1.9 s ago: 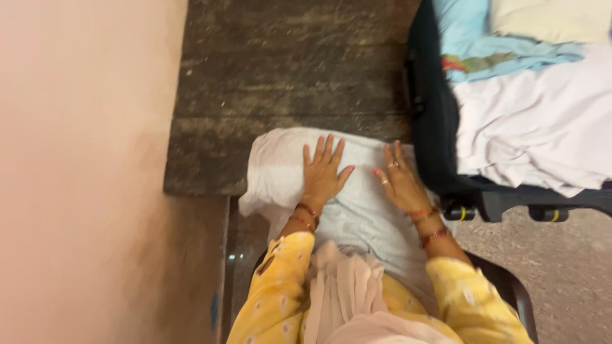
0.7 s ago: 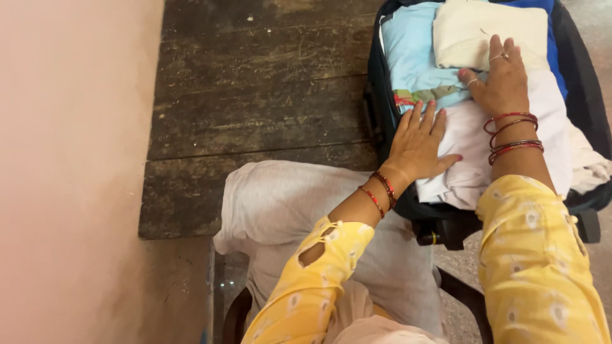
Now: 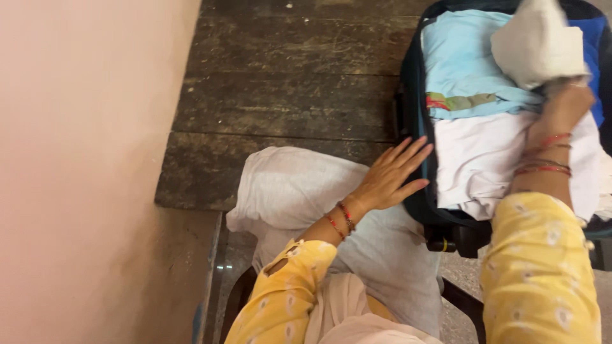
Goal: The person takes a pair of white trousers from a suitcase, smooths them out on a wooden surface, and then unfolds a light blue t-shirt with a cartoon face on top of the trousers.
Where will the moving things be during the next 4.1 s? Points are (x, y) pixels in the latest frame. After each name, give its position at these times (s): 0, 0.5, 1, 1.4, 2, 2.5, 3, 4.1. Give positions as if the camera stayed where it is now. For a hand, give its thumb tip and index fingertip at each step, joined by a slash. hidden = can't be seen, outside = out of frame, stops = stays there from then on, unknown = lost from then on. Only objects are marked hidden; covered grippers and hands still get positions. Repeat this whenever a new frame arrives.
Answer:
cream-white trousers: (538, 48) (471, 78) (372, 183) (351, 205) (364, 220) (374, 196) (352, 208) (352, 235)
left hand: (426, 186)/(426, 146) (306, 186)/(276, 164) (303, 186)/(272, 167) (326, 195)/(309, 183) (357, 229)/(361, 213) (303, 200)/(291, 184) (291, 296)/(285, 287) (351, 201)/(353, 202)
right hand: (559, 74)/(550, 75) (554, 90)/(541, 61) (368, 217)/(353, 200) (385, 215)/(392, 197) (385, 191)/(378, 175) (414, 161)/(439, 137) (390, 219)/(393, 216) (391, 194)/(384, 185)

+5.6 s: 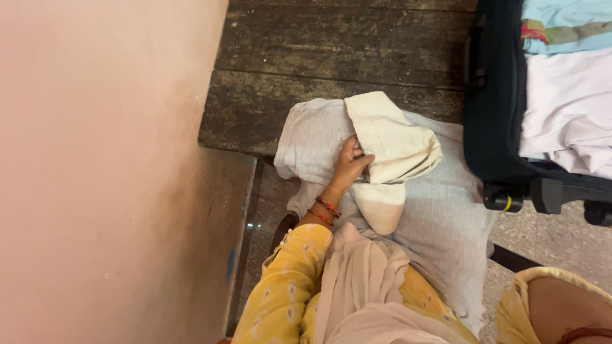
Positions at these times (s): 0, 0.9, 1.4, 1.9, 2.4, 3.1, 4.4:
cream-white trousers: (392, 153) (385, 166) (392, 151) (380, 143) (382, 134) (382, 123) (381, 101)
left hand: (372, 157)/(365, 132) (386, 155)/(385, 144) (356, 128)/(347, 121) (365, 144)/(350, 136) (339, 109)/(325, 107) (355, 99)/(336, 76) (377, 99)/(362, 88)
right hand: (457, 220)/(461, 183) (388, 135)/(401, 122) (438, 116)/(430, 111) (411, 134)/(419, 126) (418, 122)/(435, 96) (387, 113)/(412, 87) (397, 94)/(410, 74)

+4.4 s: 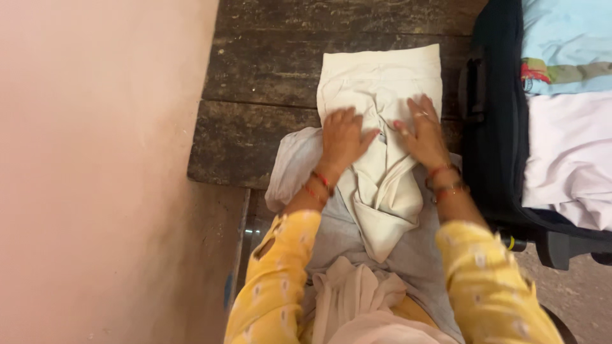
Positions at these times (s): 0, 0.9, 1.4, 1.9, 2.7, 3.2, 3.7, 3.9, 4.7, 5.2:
cream-white trousers: (381, 129) (391, 142) (387, 143) (388, 143) (389, 146) (390, 151) (383, 126) (381, 110) (387, 58) (388, 64)
left hand: (377, 129)/(360, 115) (342, 179)/(346, 184) (368, 208)/(354, 206) (330, 184)/(339, 181) (361, 200)/(346, 181) (346, 202)/(326, 188) (363, 119)/(347, 91) (369, 105)/(351, 77) (374, 30)/(361, 5) (395, 57)/(390, 27)
right hand: (398, 122)/(411, 99) (439, 196)/(437, 191) (412, 215)/(414, 214) (453, 205)/(443, 198) (457, 192)/(439, 191) (432, 217)/(456, 196) (394, 121)/(419, 86) (388, 108)/(410, 81) (395, 27)/(422, 4) (398, 25)/(417, 2)

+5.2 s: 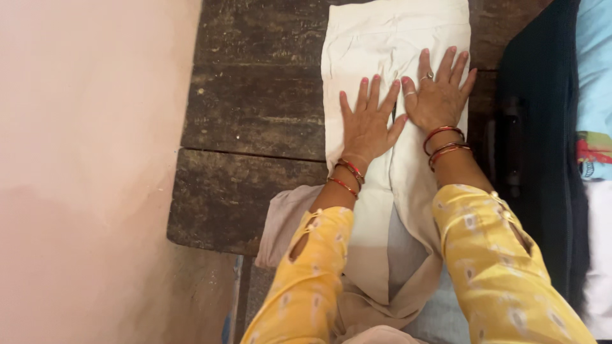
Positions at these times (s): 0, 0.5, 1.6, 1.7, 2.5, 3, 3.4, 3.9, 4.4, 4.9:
cream-white trousers: (395, 124) (395, 131) (396, 153) (396, 153) (394, 151) (392, 154) (392, 154) (392, 154) (389, 172) (386, 173)
left hand: (404, 118)/(396, 83) (400, 108)/(397, 76) (401, 166)/(396, 135) (398, 185)/(391, 155) (393, 219)/(386, 182) (386, 226)/(366, 190) (360, 229)/(332, 197) (375, 263)/(343, 226) (366, 340)/(327, 295) outside/(355, 342)
right hand: (406, 80)/(428, 51) (399, 114)/(414, 90) (403, 181)/(416, 150) (401, 179)/(416, 149) (405, 182)/(406, 176) (392, 202)/(403, 174) (408, 236)/(420, 202) (393, 268)/(409, 234) outside/(430, 323) outside/(441, 342)

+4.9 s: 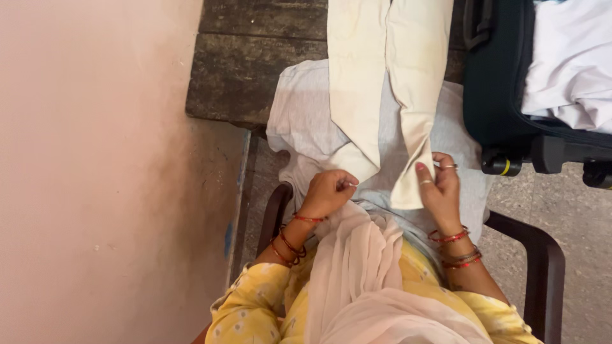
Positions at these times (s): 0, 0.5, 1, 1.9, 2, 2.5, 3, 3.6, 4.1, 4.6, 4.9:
left hand: (351, 186)/(351, 176) (354, 176)/(353, 166) (356, 185)/(339, 157) (377, 128)/(362, 96) (374, 125)/(360, 92) (391, 84)/(391, 54) (389, 89)/(387, 59) (385, 84)/(386, 55) (389, 82)/(382, 53) (384, 82)/(381, 54) (384, 83)/(381, 53)
right hand: (419, 167)/(423, 158) (443, 176)/(443, 167) (412, 189)/(417, 186) (389, 130)/(409, 98) (388, 125)/(403, 96) (390, 88)/(399, 62) (387, 6)/outside outside outside outside (366, 1)/outside

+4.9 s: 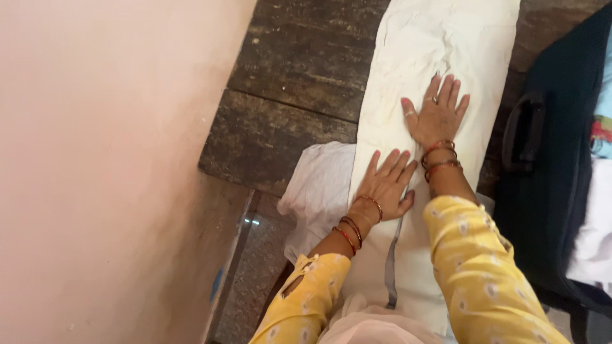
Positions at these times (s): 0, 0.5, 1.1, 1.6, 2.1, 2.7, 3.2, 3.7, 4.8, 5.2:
left hand: (410, 194)/(412, 162) (404, 195)/(407, 164) (404, 195)/(412, 163) (407, 191)/(403, 161) (401, 223)/(400, 192) (390, 249)/(375, 201) (390, 256)/(372, 203) (352, 305)/(349, 232) (352, 185)/(331, 159) (399, 210)/(390, 175)
right hand: (404, 101)/(439, 78) (402, 134)/(438, 109) (411, 171)/(434, 149) (410, 208)/(431, 182) (411, 226)/(431, 200) (404, 240)/(417, 215) (396, 254)/(413, 227) (385, 315)/(395, 278) (405, 286)/(422, 256) (405, 218)/(423, 192)

